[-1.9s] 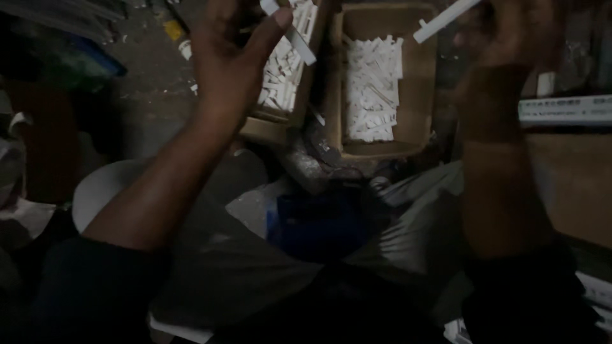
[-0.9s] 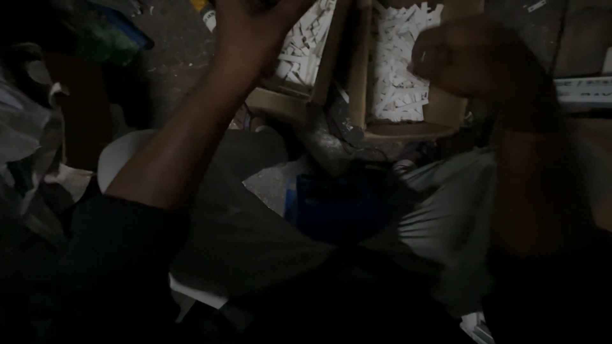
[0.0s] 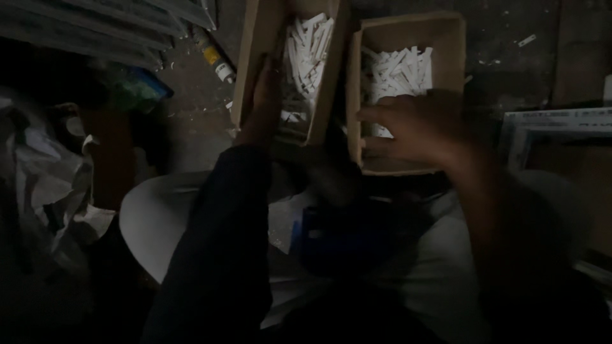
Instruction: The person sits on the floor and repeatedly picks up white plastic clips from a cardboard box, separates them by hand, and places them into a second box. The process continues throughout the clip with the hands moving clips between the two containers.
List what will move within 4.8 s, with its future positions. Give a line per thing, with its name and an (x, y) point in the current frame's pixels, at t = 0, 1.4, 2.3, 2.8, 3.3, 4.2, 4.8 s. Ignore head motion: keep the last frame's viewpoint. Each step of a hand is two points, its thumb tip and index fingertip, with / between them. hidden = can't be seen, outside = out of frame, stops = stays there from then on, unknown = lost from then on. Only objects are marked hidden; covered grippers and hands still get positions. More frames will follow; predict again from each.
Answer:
white plastic clip half: hidden (338, 63) (329, 69) (329, 70) (324, 73) (347, 122) (353, 113)
white plastic clip half with peg: hidden (343, 61) (331, 67) (332, 67) (327, 71) (351, 120) (366, 101)
left hand: (277, 97)/(283, 69) (308, 69)/(304, 54) (309, 61)/(311, 42) (313, 70)/(305, 38) (309, 70)/(305, 43) (335, 108)/(345, 92) (339, 100)/(350, 84)
right hand: (366, 144)/(361, 116) (381, 67)/(375, 56) (354, 97)/(344, 82) (354, 95)/(348, 79) (345, 103)/(341, 71) (355, 93)/(350, 93) (375, 75)/(368, 77)

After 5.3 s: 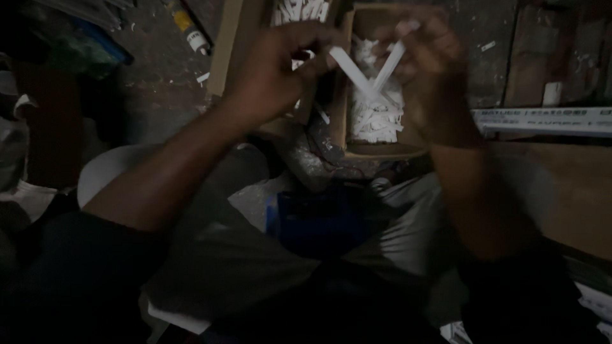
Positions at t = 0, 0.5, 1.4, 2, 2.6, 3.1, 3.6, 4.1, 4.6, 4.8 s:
white plastic clip: hidden hidden hidden hidden (324, 36) (325, 35) (320, 44) (320, 55) (321, 54) (323, 49)
left hand: (333, 62)/(343, 46) (316, 76)/(326, 60) (267, 104)/(265, 93) (264, 74)/(262, 62) (295, 46)/(299, 24) (303, 31)/outside (305, 32)/(308, 9) (303, 40)/(301, 16) (304, 40)/(306, 11) (309, 47)/(311, 10)
right hand: (412, 28)/(403, 18) (384, 75)/(384, 63) (372, 106)/(369, 91) (373, 94)/(376, 65) (368, 52)/(361, 28) (351, 67)/(347, 52) (339, 80)/(332, 63) (335, 85)/(328, 70) (327, 90)/(330, 66) (329, 84)/(331, 62)

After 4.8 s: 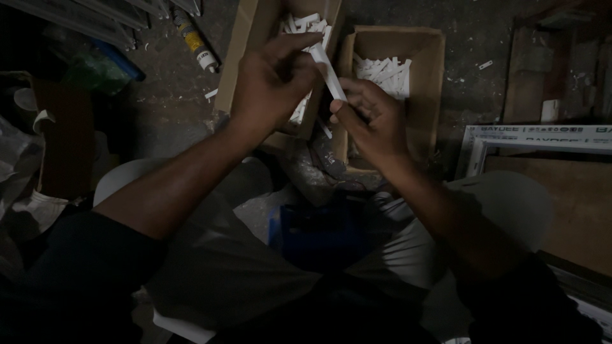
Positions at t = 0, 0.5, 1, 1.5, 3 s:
white plastic clip: (328, 73) (328, 73) (325, 72) (329, 95) (343, 88)
left hand: (315, 71)/(318, 38) (315, 64)/(319, 36) (313, 65)/(310, 46) (314, 80)/(318, 63) (336, 77)/(344, 56)
right hand: (334, 104)/(336, 83) (333, 105)/(333, 81) (342, 97)/(335, 83) (343, 100)/(336, 103) (476, 44)/(465, 24)

